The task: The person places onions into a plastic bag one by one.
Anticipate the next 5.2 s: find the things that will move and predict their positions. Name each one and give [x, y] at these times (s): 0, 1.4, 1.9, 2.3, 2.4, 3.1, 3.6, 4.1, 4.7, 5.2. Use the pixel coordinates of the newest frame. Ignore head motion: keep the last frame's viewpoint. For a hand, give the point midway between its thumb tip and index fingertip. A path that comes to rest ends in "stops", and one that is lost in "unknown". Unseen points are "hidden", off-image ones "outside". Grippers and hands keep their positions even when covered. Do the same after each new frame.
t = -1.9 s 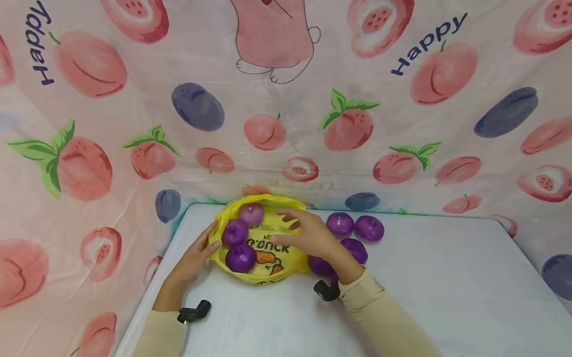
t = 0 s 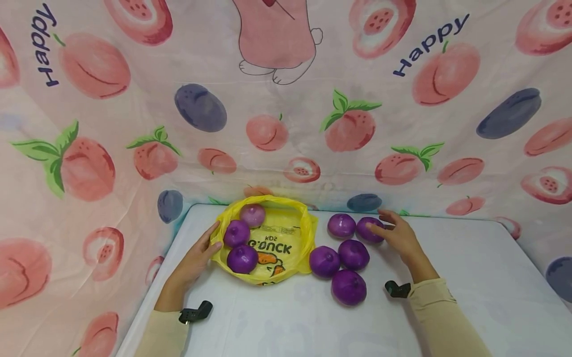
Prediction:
purple onion: [370, 230] [370, 229] [371, 229] [373, 227] [372, 228] [370, 214] [341, 209] [305, 216] [281, 225] [268, 234]
right hand: [374, 217] [371, 227] [372, 227] [374, 226] [374, 225] [374, 212] [343, 206] [307, 214] [280, 220] [268, 229]

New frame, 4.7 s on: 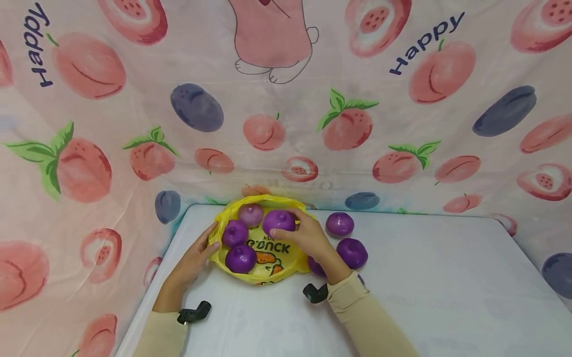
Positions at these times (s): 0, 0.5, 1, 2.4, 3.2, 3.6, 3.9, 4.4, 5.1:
purple onion: [279, 224] [267, 233] [262, 239] [261, 244] stops
right hand: [278, 220] [266, 228] [262, 234] [261, 239] [263, 236] [272, 231] [289, 222] [321, 222] [349, 241]

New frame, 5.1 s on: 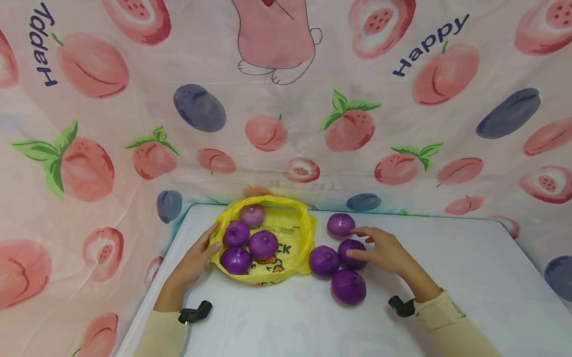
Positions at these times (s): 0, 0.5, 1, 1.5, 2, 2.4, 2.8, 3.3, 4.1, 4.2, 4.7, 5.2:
dark purple onion: [352, 254] [353, 253] [353, 252] [353, 251] [353, 252] [353, 251] [353, 250] [353, 248] [322, 232] [316, 231] [296, 219] [283, 214]

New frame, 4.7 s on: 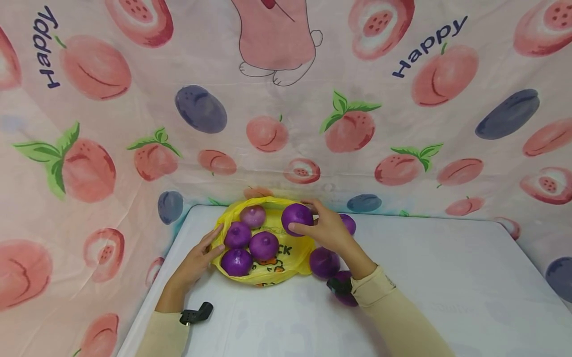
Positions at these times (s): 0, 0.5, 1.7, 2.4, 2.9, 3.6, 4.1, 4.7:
dark purple onion: [297, 219] [284, 215] [276, 221] stops
right hand: [297, 212] [284, 208] [277, 216] [273, 219] [274, 220] [280, 215] [305, 203] [335, 212]

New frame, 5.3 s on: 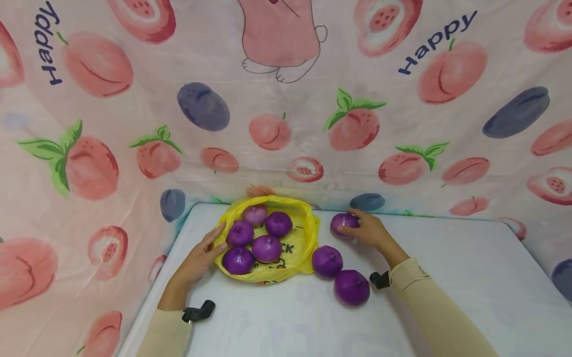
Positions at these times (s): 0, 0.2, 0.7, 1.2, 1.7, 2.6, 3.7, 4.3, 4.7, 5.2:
purple onion: [344, 225] [344, 225] [346, 224] [332, 220] [311, 228] [276, 245] [265, 256] stops
right hand: [344, 218] [344, 218] [346, 217] [333, 215] [311, 223] [275, 239] [264, 249] stops

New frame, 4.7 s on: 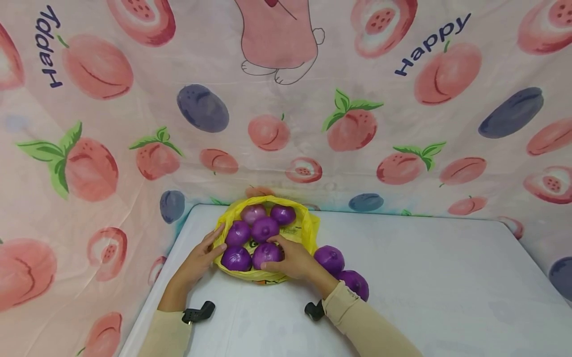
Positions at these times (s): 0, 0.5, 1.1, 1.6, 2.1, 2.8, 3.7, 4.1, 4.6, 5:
purple onion: [330, 259] [330, 259] [330, 259] [330, 259] [330, 259] [328, 259] [325, 254] [315, 246] [304, 238] [297, 237]
right hand: [265, 252] [266, 251] [288, 238] [315, 243] [326, 251] [327, 256] [323, 250] [314, 242] [303, 235] [294, 234]

